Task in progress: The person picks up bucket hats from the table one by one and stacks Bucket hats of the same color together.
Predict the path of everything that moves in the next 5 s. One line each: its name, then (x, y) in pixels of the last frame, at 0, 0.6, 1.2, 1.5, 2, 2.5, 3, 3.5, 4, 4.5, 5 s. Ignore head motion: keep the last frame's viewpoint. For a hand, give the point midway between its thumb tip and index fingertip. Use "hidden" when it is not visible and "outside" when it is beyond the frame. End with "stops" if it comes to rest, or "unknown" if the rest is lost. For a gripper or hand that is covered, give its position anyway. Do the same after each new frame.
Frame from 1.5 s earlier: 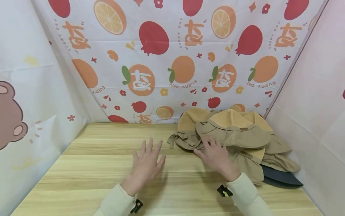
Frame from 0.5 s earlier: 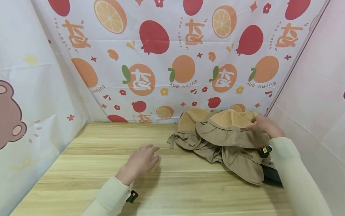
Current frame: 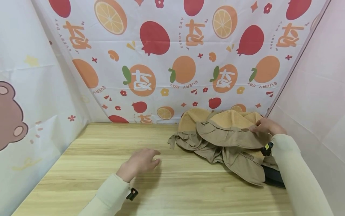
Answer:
tan bucket hat with straw crown: (233, 127) (233, 128) (231, 130) (229, 130) (225, 131) (217, 133) (200, 142) (190, 145) (181, 143) (167, 139) (150, 136)
left hand: (151, 159) (151, 160) (150, 159) (149, 159) (149, 158) (150, 149) (153, 140) (154, 143) (143, 140) (128, 134) (115, 132)
right hand: (246, 128) (250, 127) (245, 130) (243, 129) (240, 125) (229, 120) (215, 126) (206, 129) (200, 131) (195, 139) (175, 130)

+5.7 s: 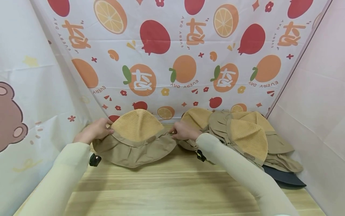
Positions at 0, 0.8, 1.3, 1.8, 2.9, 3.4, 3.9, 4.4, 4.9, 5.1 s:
tan bucket hat with straw crown: (137, 139) (128, 139) (126, 140) (126, 141) (135, 137) stops
tan bucket hat with straw crown: (240, 142) (240, 142) (240, 142) (240, 142) (240, 142) (240, 142) (240, 142) (242, 144) (242, 139) (243, 134)
left hand: (104, 129) (91, 129) unknown
right hand: (160, 136) (148, 137) (146, 140) (147, 143) (218, 139) (249, 147) (253, 153) (252, 157) (252, 143) (254, 140)

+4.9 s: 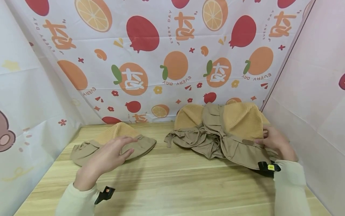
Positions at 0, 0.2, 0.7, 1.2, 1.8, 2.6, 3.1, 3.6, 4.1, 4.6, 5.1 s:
tan bucket hat with straw crown: (236, 134) (237, 129) (218, 153) (201, 172) (187, 165) (170, 153) (165, 150) (164, 153) (162, 154) (147, 146) (125, 136)
left hand: (127, 147) (127, 147) (130, 145) (144, 157) (144, 169) (127, 148) (117, 146) (113, 148) (112, 149) (98, 141) (74, 131)
right hand: (247, 137) (249, 134) (247, 142) (231, 146) (215, 147) (205, 154) (199, 148) (199, 149) (198, 148) (184, 138) (161, 129)

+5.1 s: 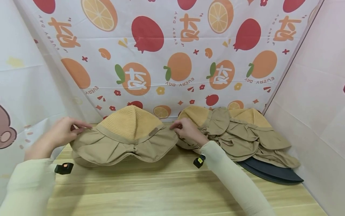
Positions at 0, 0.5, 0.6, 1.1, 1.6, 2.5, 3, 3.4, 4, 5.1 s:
tan bucket hat with straw crown: (127, 136) (113, 137) (111, 138) (113, 142) (117, 143) (119, 143) (117, 141) stops
left hand: (76, 130) (62, 130) (61, 131) (62, 142) (84, 133) (108, 135) (116, 134) (133, 150) (134, 154) (136, 153)
right hand: (163, 130) (147, 130) (145, 131) (144, 137) (141, 140) (142, 143) (163, 126) (193, 114) (204, 113) (207, 108)

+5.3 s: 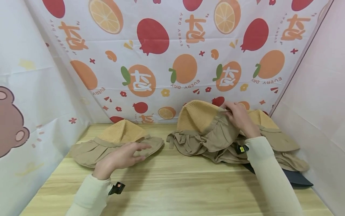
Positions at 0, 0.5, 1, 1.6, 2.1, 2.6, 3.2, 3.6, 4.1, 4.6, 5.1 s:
tan bucket hat with straw crown and tie: (203, 128) (202, 131) (191, 140) (183, 141) (173, 139) (167, 140) (156, 137) (143, 132) (129, 130) (118, 136) (119, 139)
left hand: (140, 154) (140, 149) (142, 141) (140, 147) (128, 137) (122, 133) (111, 130) (99, 123) (86, 119) (78, 126) (77, 132)
right hand: (214, 110) (217, 117) (210, 122) (205, 125) (198, 129) (198, 140) (189, 133) (177, 127) (158, 121) (146, 128) (144, 134)

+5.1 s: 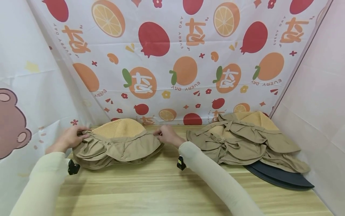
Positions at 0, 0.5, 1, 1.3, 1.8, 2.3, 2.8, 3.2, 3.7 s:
left hand: (79, 134) (79, 132) (81, 130) (110, 127) (120, 132) (120, 129) (135, 132) (142, 142) (148, 149)
right hand: (145, 136) (145, 137) (145, 140) (137, 142) (139, 144) (145, 141) (180, 132) (227, 122) (268, 127)

